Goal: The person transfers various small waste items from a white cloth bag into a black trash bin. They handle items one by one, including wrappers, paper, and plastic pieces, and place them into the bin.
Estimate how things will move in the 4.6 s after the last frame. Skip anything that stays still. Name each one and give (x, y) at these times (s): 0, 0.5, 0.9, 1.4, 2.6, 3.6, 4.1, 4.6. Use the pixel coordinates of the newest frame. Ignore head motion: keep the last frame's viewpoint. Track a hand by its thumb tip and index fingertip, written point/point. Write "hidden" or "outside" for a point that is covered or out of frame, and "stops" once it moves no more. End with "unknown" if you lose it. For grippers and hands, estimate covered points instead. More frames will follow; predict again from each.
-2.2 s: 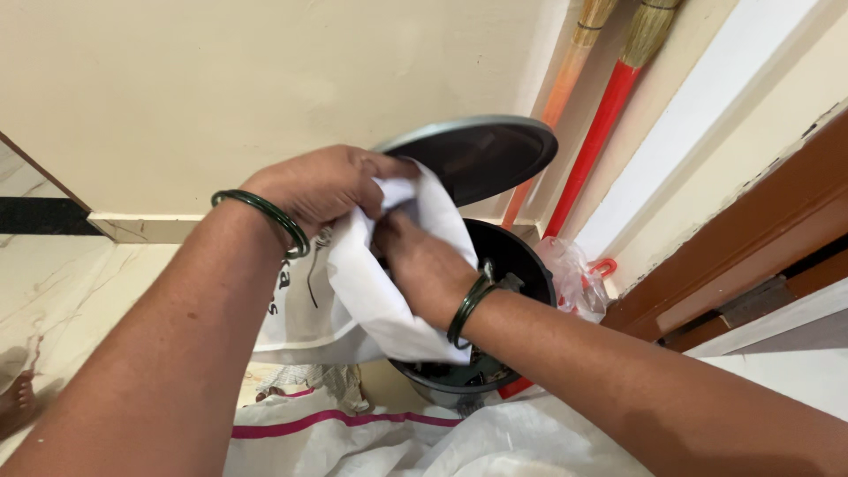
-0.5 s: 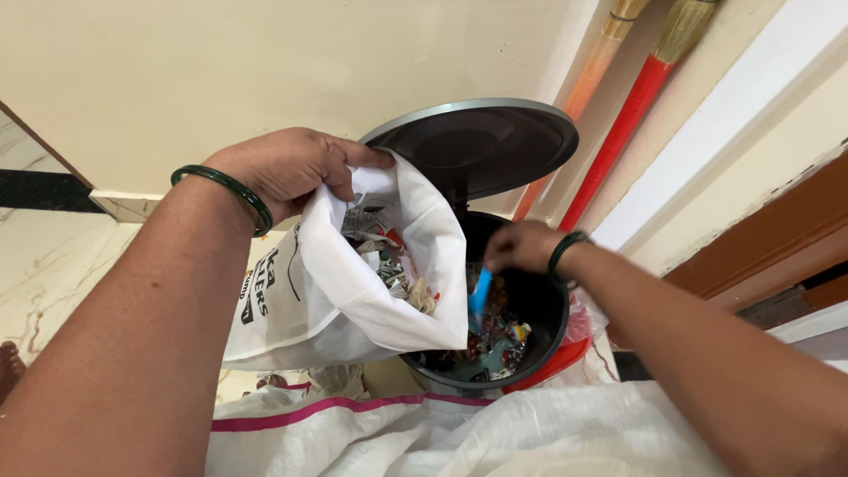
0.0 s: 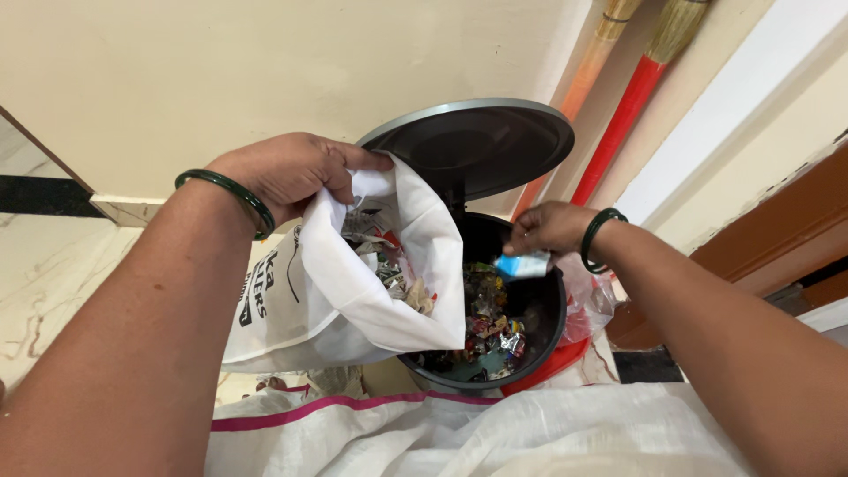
blue and silver flattened tube: (523, 265) (497, 256) (505, 246) (505, 231) hidden (396, 256) stops
left hand: (352, 191)/(391, 169) (355, 192)/(391, 164) (361, 190)/(393, 162) (364, 195)/(395, 162) (384, 217)/(423, 187) (331, 188)/(380, 161) (329, 198)/(379, 173) (325, 203)/(369, 177)
right hand: (510, 253)/(522, 247) (516, 232)/(506, 224) (509, 251)/(492, 242) (487, 231)/(489, 230) (369, 288)/(361, 236) (491, 206)/(483, 208) (450, 342)/(436, 325) (468, 354)/(457, 344)

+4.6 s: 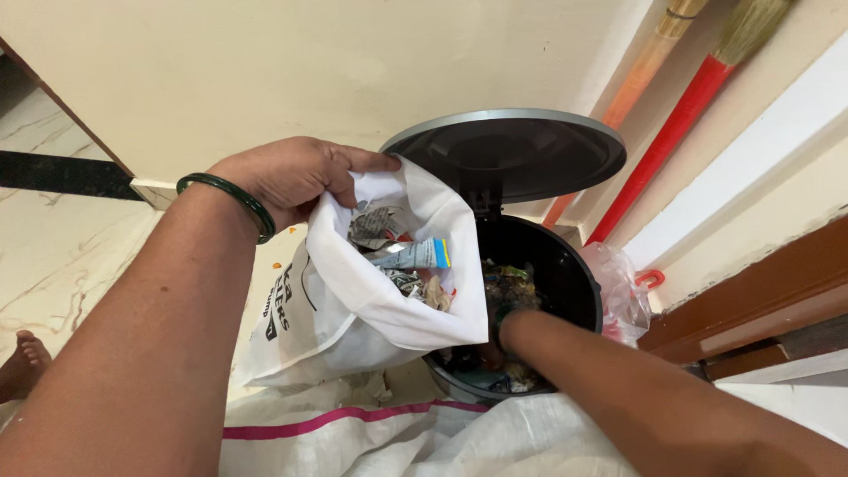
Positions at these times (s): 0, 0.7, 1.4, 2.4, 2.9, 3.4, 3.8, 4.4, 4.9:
white cloth bag: (358, 281) (351, 285) (350, 283) (358, 272) (369, 275) (380, 276) (394, 283) (392, 294) (400, 290)
clear plastic packaging with labels: hidden hidden hidden (505, 251) (526, 265) (537, 252) (528, 244) stops
left hand: (352, 196)/(398, 171) (354, 198)/(392, 175) (351, 205)/(394, 175) (373, 200)/(407, 173) (410, 198)/(429, 169) (417, 197)/(445, 166) (464, 206)/(454, 176) (507, 198)/(489, 188) (511, 186)/(498, 173)
right hand: (488, 353)/(476, 342) (448, 317)/(440, 283) (448, 325)/(447, 311) (529, 238)/(533, 214) (560, 252)/(559, 232) (569, 226)/(567, 205) (553, 215)/(547, 187) (540, 213)/(546, 189) (554, 217)/(553, 194)

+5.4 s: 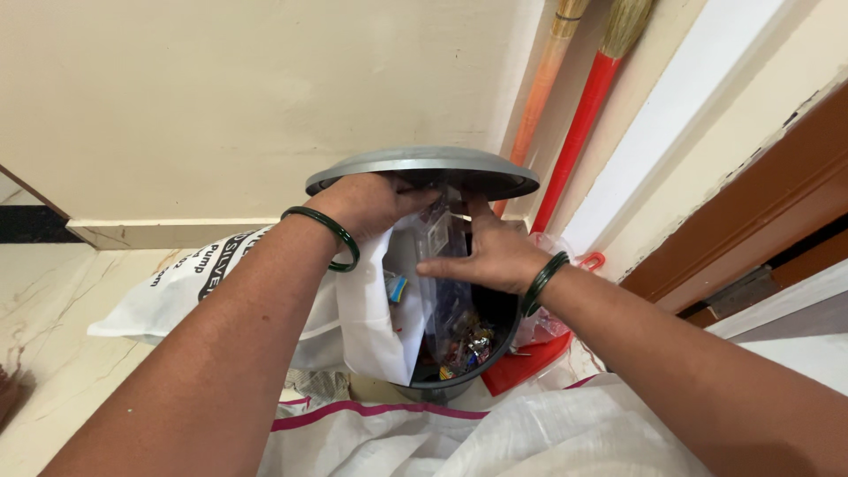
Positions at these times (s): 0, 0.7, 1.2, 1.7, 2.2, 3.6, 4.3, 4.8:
white cloth bag: (344, 307) (340, 299) (342, 288) (366, 282) (381, 281) (378, 278) (381, 268) (381, 252)
black trash bin with hinged lid: (464, 315) (464, 315) (464, 315) (473, 298) (498, 298) (527, 332) stops
clear plastic packaging with labels: (444, 258) (466, 231) (453, 255) (453, 255) (453, 255) (468, 241) (526, 205) (585, 194)
orange and yellow thread: hidden hidden hidden hidden hidden hidden (527, 300) (545, 287)
left hand: (435, 199)/(428, 194) (377, 220)/(403, 211) (350, 196)/(383, 184) (383, 202)/(413, 191) (404, 204)/(434, 185) (389, 200)/(431, 185) (395, 187)/(424, 164) (406, 184)/(429, 151)
right hand: (429, 274)/(456, 181) (448, 231)/(467, 181) (494, 232)/(476, 208) (523, 298)/(517, 286) (538, 287)/(542, 282) (468, 314)/(457, 261) (533, 232)/(553, 203) (556, 217)/(569, 193)

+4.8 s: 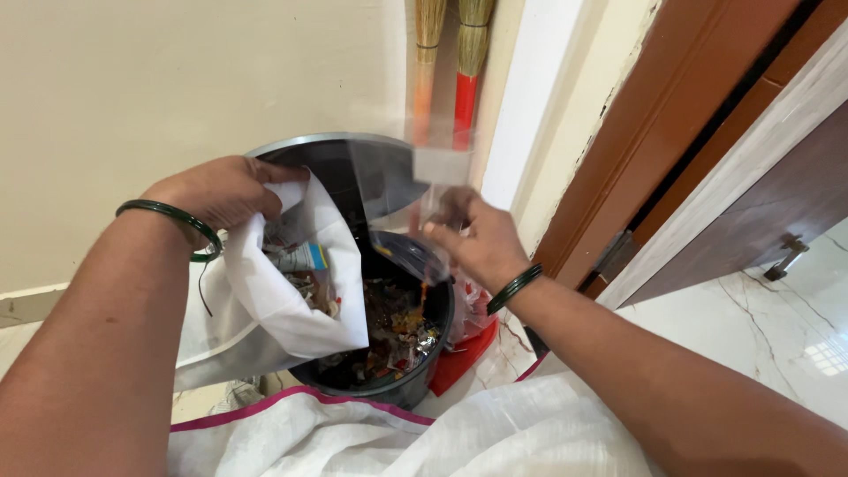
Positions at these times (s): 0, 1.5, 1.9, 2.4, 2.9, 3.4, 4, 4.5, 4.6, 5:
white cloth bag: (272, 285) (304, 272) (320, 284) (321, 289) (307, 264) (311, 266) (322, 280) (329, 292) (322, 301) (321, 304)
clear plastic packaging with labels: (411, 199) (470, 58) (431, 91) (565, 47) (495, 70) (418, 146) (403, 155) (390, 153) (396, 196) (393, 209)
orange and yellow thread: (424, 289) (397, 209) (393, 242) (393, 283) stops
left hand: (284, 217)/(308, 184) (317, 180)/(338, 150) (353, 195)/(367, 180) (363, 213)/(369, 194) (316, 168)/(327, 146) (301, 162)/(324, 142) (360, 157)/(359, 170) (356, 157)/(356, 172) (361, 170)/(361, 172) (347, 156)/(361, 161)
right hand: (426, 225)/(437, 203) (511, 77)/(483, 64) (473, 109)/(447, 106) (590, 51)/(563, 41) (523, 76)/(508, 56) (440, 165)/(436, 157) (425, 181)/(431, 146) (411, 200)/(402, 177) (423, 178)/(410, 145) (435, 175)/(419, 164)

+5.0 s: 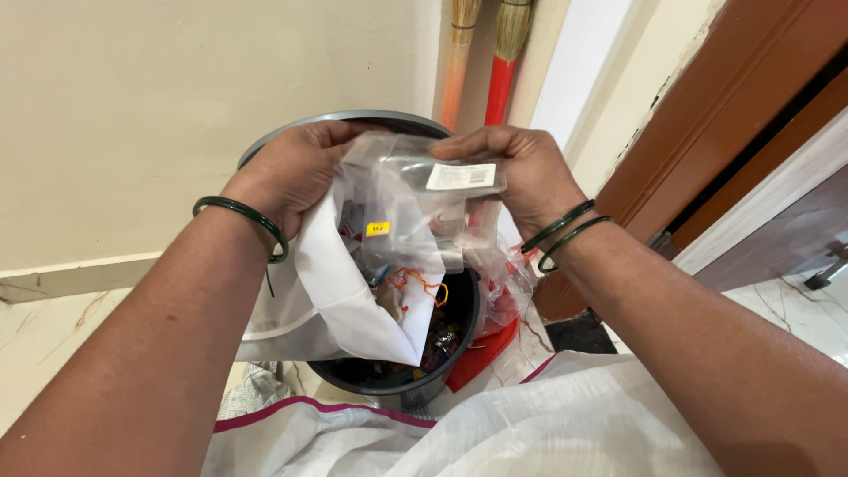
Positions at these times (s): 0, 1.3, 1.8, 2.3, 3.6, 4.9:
white cloth bag: (338, 291) (307, 301) (291, 295) (288, 284) (271, 287) (242, 293)
clear plastic packaging with labels: (421, 199) (339, 194) (330, 192) (323, 244) (282, 225) (235, 250)
left hand: (373, 140)/(386, 145) (325, 161)/(311, 153) (273, 197)/(293, 161) (289, 173)/(310, 157) (219, 221)/(218, 225) (194, 192)/(211, 194)
right hand: (462, 164)/(446, 152) (378, 169)/(368, 160) (358, 198)/(342, 176) (356, 264)/(328, 232) (335, 249)/(308, 206) (291, 230)/(245, 210)

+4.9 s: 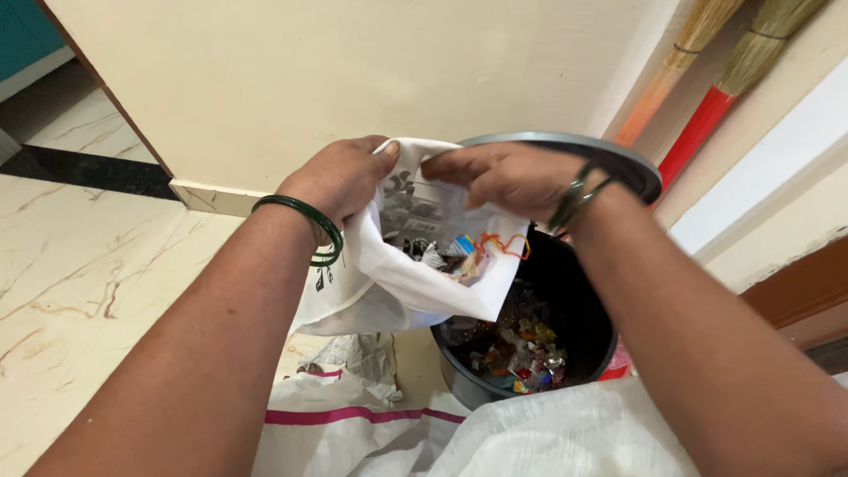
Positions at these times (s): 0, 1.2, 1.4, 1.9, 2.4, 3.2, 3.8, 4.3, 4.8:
white cloth bag: (404, 252) (404, 255) (397, 241) (368, 284) (372, 286) stops
clear plastic packaging with labels: (417, 212) (382, 265) stops
left hand: (392, 148)/(396, 151) (385, 134)/(397, 153) (382, 146)/(377, 146) (397, 174)/(430, 164) (417, 185)/(442, 155) (415, 195)/(441, 166) stops
right hand: (468, 204)/(424, 173) (472, 230)/(460, 205) (533, 162)/(514, 144) (531, 135)/(516, 108) (515, 222)/(489, 228) (467, 326)/(455, 295) (503, 301)/(494, 291) (551, 353)/(540, 349) (504, 310)/(494, 305)

